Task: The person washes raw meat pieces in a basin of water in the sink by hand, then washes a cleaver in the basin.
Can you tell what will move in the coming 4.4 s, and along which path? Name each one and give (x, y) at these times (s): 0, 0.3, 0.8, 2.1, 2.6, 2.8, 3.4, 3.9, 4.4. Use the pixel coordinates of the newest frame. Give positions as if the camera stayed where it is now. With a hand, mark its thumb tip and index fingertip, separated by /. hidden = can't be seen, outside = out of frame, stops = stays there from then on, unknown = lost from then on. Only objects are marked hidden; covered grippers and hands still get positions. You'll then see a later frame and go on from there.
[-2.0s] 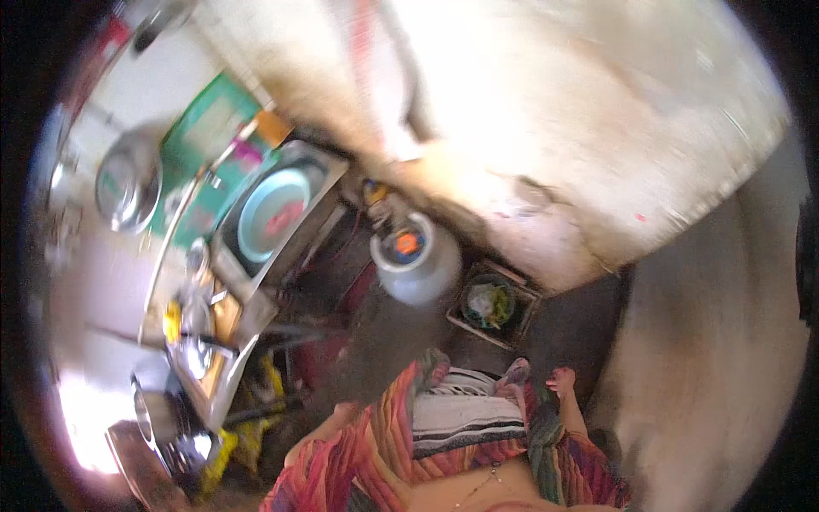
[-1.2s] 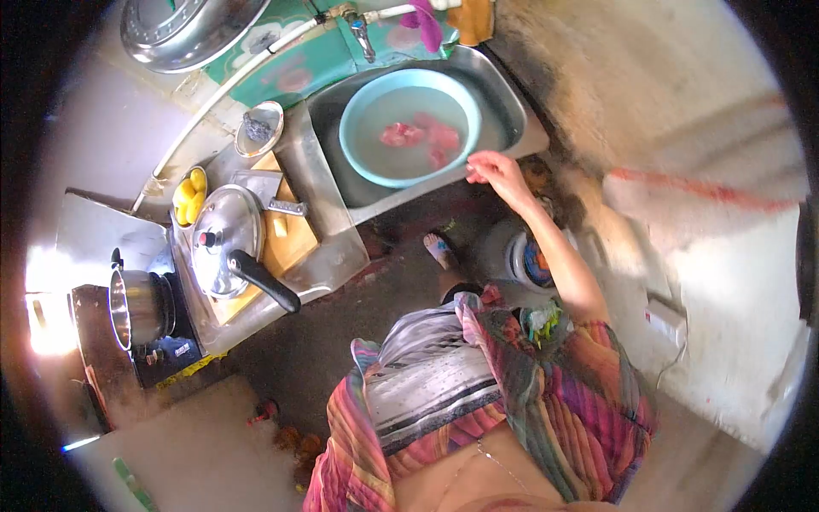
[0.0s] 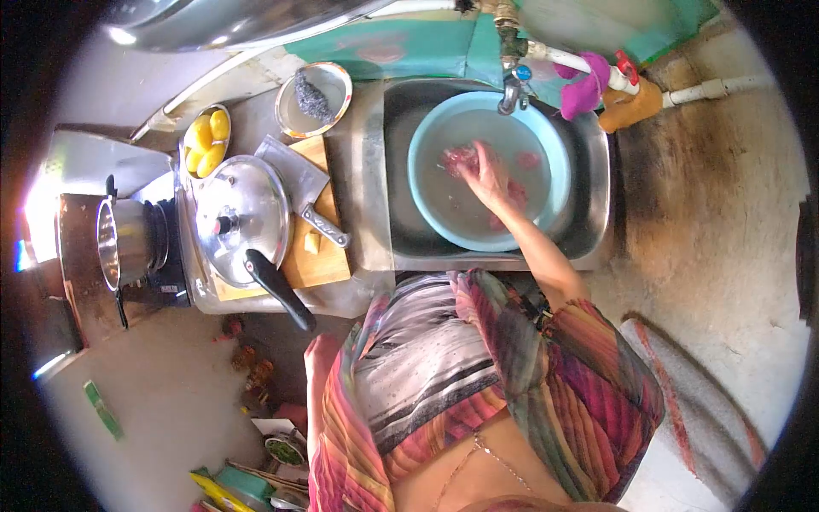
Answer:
steel pressure cooker lid with black handle: (243, 220) (243, 220) (241, 226) (316, 471) (305, 490) (295, 504) outside outside outside
left hand: (322, 334)/(329, 336) (278, 324)/(291, 320) (286, 305)/(281, 304) (360, 482)/(361, 480) (340, 502)/(339, 501) (321, 511)/(323, 509) outside outside outside
right hand: (471, 160)/(481, 139) (456, 161)/(455, 142) (494, 184)/(490, 177) (282, 182)/(269, 177) (226, 389)/(222, 390) (221, 381)/(219, 381) (215, 379)/(214, 378) (228, 392)/(226, 390) (240, 396)/(238, 393)

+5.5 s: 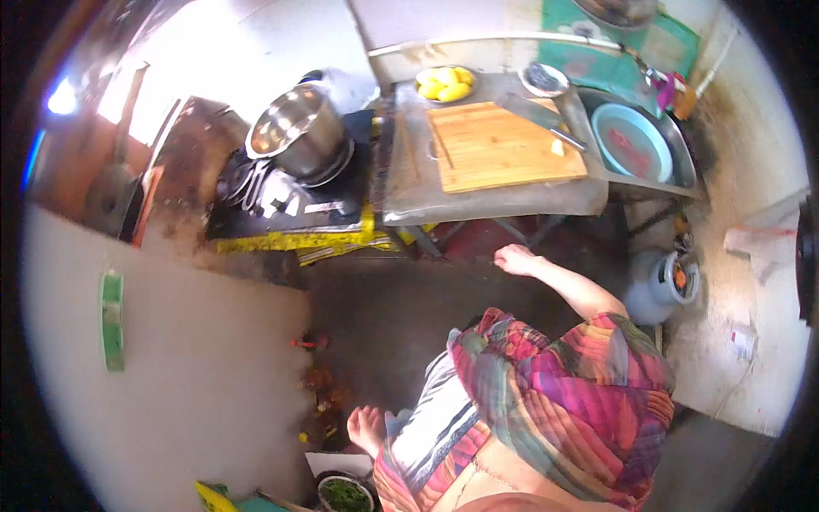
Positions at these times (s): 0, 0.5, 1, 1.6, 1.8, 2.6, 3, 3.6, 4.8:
wooden chopstick: (440, 141) (440, 141) (422, 117) hidden hidden (474, 48) stops
left hand: (360, 412)/(355, 409) (417, 209)/(415, 207) (429, 157)/(424, 154) (442, 112)/(430, 107) (436, 107)/(424, 107) (422, 70)/(421, 66) (421, 105)/(419, 101) (421, 110)/(417, 106) (422, 91)/(421, 91)
right hand: (499, 263)/(499, 262) (586, 280)/(585, 279) (586, 286)/(584, 286) (616, 269)/(615, 268) (637, 281)/(638, 284) (645, 267)/(641, 265) (646, 264)/(641, 264) (641, 259)/(637, 259) (640, 275)/(635, 273)

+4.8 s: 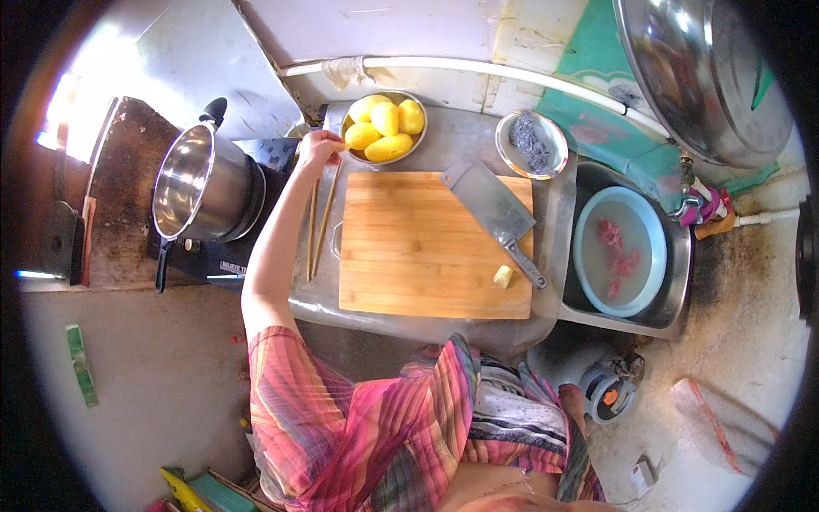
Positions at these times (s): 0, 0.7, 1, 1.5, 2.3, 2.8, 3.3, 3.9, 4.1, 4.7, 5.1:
large chunk of raw meat: (609, 234) (609, 234) (609, 234) (607, 231) (603, 246) (605, 248) (606, 252) (599, 258) stops
left hand: (343, 145)/(342, 142) (374, 183)/(373, 181) (464, 256)/(461, 253) (615, 252)/(607, 253) (613, 249)/(600, 238) (615, 262)/(597, 242) (614, 249)/(600, 247) (607, 255)/(599, 255) (609, 255)/(603, 256) (606, 257)/(594, 259) (603, 257)/(602, 264)
right hand: (563, 392)/(560, 387) (637, 336)/(639, 333) (620, 257)/(631, 235) (605, 245)/(617, 218) (615, 245)/(610, 230) (611, 256)/(610, 234) (613, 258)/(607, 237) (604, 263)/(601, 245) stops

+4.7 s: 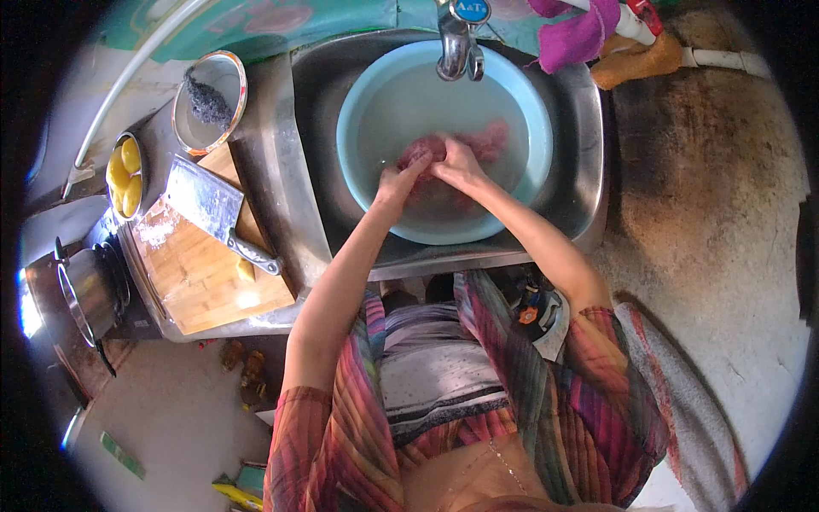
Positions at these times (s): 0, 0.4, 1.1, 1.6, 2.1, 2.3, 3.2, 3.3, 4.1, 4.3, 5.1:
large chunk of raw meat: (422, 157) (424, 159) (427, 167) (433, 168) (436, 167) (437, 169) (439, 160) (437, 159) (435, 160) (437, 159) (440, 148)
left hand: (426, 159)/(418, 161) (422, 159)/(429, 167) (430, 179)/(431, 180) (435, 181)/(436, 174) (436, 180)/(433, 168) (438, 182)/(436, 168) (445, 182)/(438, 171) (440, 179)/(435, 169) (445, 179)/(427, 148) (444, 179)/(425, 145) (431, 141)/(445, 141)
right hand: (430, 165)/(428, 134) (432, 165)/(424, 142) (432, 180)/(421, 149) (439, 182)/(426, 148) (445, 184)/(435, 141) (446, 185)/(437, 143) (451, 174)/(438, 138) (446, 173)/(438, 141) (445, 170)/(433, 141) (444, 171)/(435, 148) (450, 160)/(445, 126)

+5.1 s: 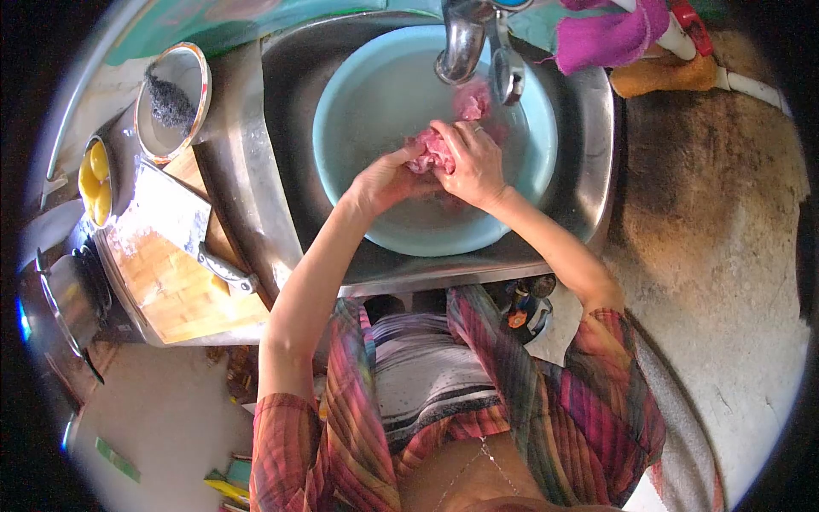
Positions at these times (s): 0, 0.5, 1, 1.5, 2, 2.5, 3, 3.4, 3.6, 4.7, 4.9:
left hand: (421, 142)/(438, 141) (423, 150)/(428, 143) (412, 142)/(421, 136) (414, 145)/(421, 127) (401, 120)/(429, 129) (405, 120)/(423, 127) (439, 144)/(425, 119) (439, 148)/(423, 128) (439, 146)/(421, 127) (425, 160)/(424, 119) (424, 167)/(425, 126)
right hand: (442, 163)/(438, 125) (437, 162)/(430, 123) (436, 159)/(429, 110) (445, 138)/(446, 110) (436, 161)/(430, 117) (433, 145)/(429, 115) (430, 153)/(431, 122) (433, 160)/(433, 134) stops

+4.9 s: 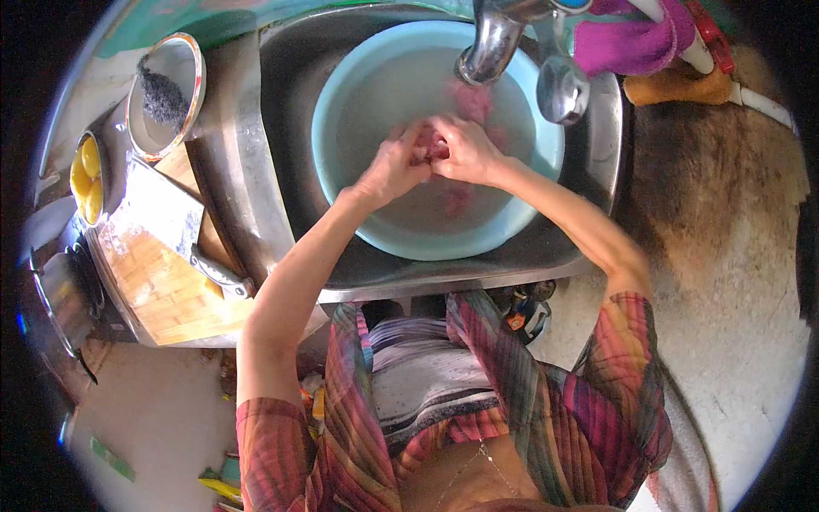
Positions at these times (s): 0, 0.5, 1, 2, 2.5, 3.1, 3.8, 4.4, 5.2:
large chunk of raw meat: (433, 145) (435, 152) (437, 154) (436, 153) (436, 149) (441, 164) (443, 166) (427, 138) (428, 147)
left hand: (428, 168)/(429, 125) (436, 176)/(433, 130) (435, 177)/(432, 130) (442, 177)/(432, 126) (443, 173)/(434, 134) (446, 187)/(442, 160) (448, 189)/(440, 157) (428, 136)/(432, 137) (447, 151)/(419, 128)
right hand: (434, 157)/(435, 130) (440, 165)/(441, 138) (442, 167)/(442, 138) (446, 166)/(439, 137) (442, 166)/(441, 138) (440, 183)/(443, 147) (448, 178)/(445, 145) (421, 163)/(441, 114) (444, 170)/(432, 137)

